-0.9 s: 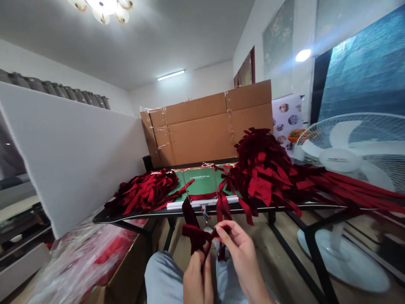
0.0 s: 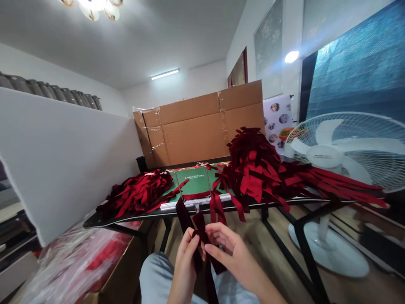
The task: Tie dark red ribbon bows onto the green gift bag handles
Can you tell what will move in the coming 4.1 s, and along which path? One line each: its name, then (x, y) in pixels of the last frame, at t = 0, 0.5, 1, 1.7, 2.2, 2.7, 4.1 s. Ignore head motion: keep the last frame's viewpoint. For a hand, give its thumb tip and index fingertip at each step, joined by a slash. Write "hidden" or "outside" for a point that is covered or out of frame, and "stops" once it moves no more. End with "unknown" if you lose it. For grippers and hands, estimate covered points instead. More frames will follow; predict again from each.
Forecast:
dark red ribbon bow: (202, 238) (211, 229) (213, 232) (209, 228) (205, 236) (209, 235) (240, 261)
left hand: (200, 235)/(200, 240) (218, 240)/(214, 233) (208, 233)/(209, 244) (214, 238)/(211, 234) (217, 239)/(209, 232) (208, 244)/(204, 229) (222, 259)/(225, 256)
right hand: (205, 244)/(204, 230) (217, 228)/(215, 223) (217, 237)/(211, 228) (214, 229)/(213, 227) (211, 233)/(209, 232) (214, 228)/(213, 230) (253, 253)/(248, 245)

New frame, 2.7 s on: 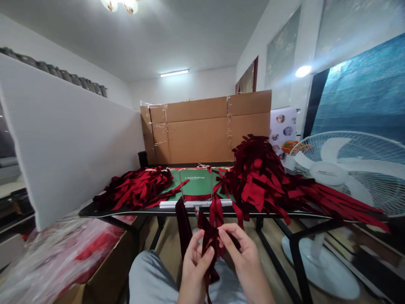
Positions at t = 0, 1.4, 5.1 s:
dark red ribbon bow: (211, 238) (244, 268) hidden
left hand: (211, 248)/(206, 232) (224, 265)/(225, 262) unknown
right hand: (219, 232)/(216, 234) (258, 262)/(252, 253) (215, 212)/(219, 211)

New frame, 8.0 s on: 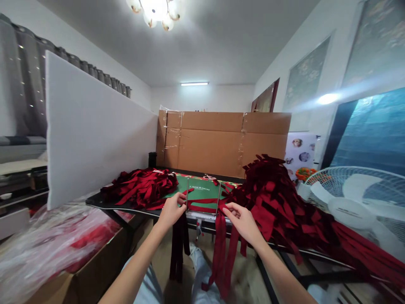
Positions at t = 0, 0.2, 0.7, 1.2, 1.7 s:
left hand: (183, 206)/(187, 200) (183, 204)/(183, 200) (182, 210)/(183, 211) (179, 207)/(172, 213) (177, 208)/(173, 212)
right hand: (223, 208)/(223, 213) (223, 209)/(223, 214) (225, 214)/(225, 218) (233, 226)/(235, 228) (228, 248)/(226, 243)

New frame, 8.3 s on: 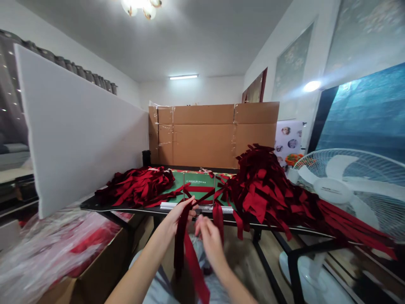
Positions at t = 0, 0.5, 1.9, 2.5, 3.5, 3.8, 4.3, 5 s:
left hand: (195, 197)/(194, 203) (195, 196)/(194, 204) (202, 191)/(205, 201) (199, 191)/(206, 198) (202, 191)/(202, 207) (202, 191)/(204, 206) (201, 194)/(201, 204) (197, 199)/(192, 203)
right hand: (199, 216)/(195, 232) (204, 191)/(203, 201) (200, 199)/(201, 207) (204, 203)/(208, 207) (202, 199)/(202, 205) (202, 197)/(203, 201) stops

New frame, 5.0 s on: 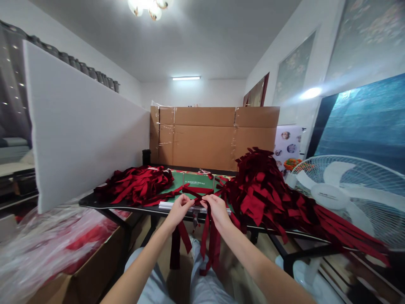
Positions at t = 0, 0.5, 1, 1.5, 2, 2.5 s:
left hand: (196, 200)/(191, 203) (193, 201)/(198, 197) (195, 201)/(198, 201) (197, 188)/(198, 190) stops

